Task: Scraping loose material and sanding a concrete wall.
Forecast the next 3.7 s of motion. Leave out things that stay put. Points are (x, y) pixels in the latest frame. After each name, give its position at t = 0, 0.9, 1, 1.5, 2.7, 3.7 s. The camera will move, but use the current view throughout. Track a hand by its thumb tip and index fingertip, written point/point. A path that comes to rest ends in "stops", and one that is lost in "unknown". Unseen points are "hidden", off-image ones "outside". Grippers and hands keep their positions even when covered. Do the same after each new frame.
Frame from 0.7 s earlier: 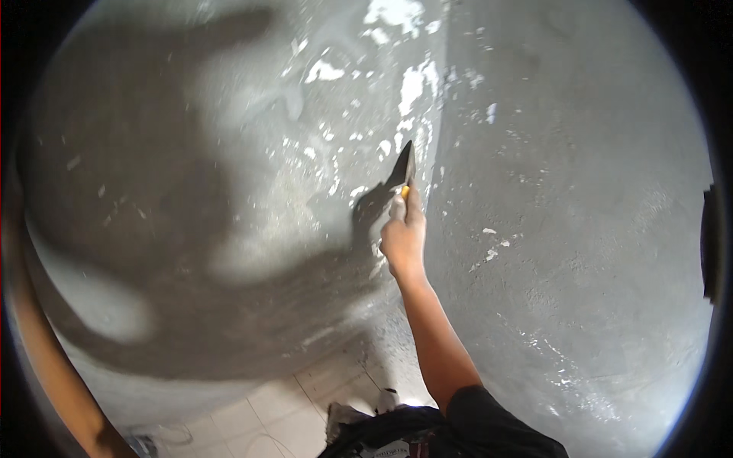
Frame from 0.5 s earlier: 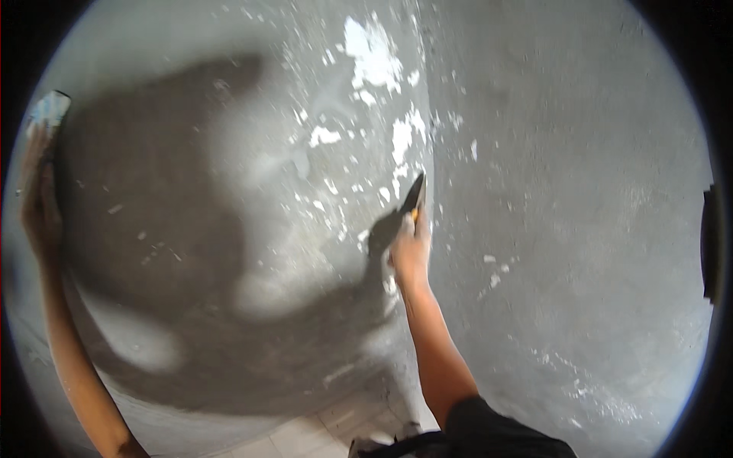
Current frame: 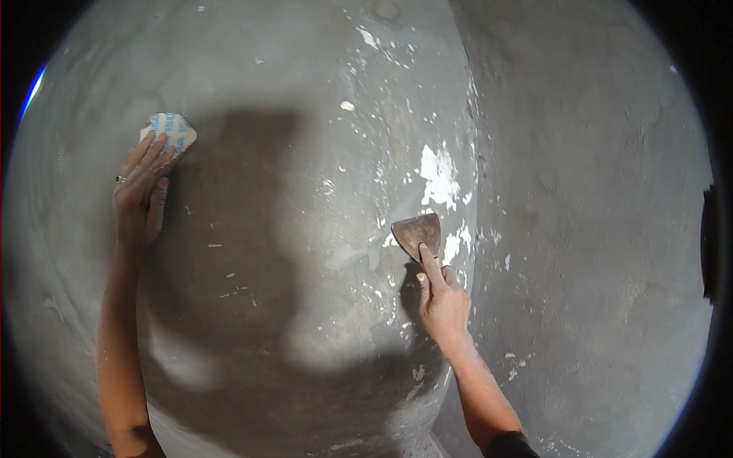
metal putty knife with yellow handle: (421, 243) (391, 65) (387, 28) (345, 166) (304, 237) hidden
left hand: (154, 175)/(167, 149) (170, 169)/(180, 145) (166, 170)/(176, 147) (176, 173)/(181, 148) (187, 168)/(190, 138) (174, 164)/(179, 140)
right hand: (424, 273)/(426, 242) (400, 80)/(397, 65) (400, 47)/(400, 37) (353, 183)/(349, 154) (313, 252)/(305, 219) (374, 127)/(374, 100)

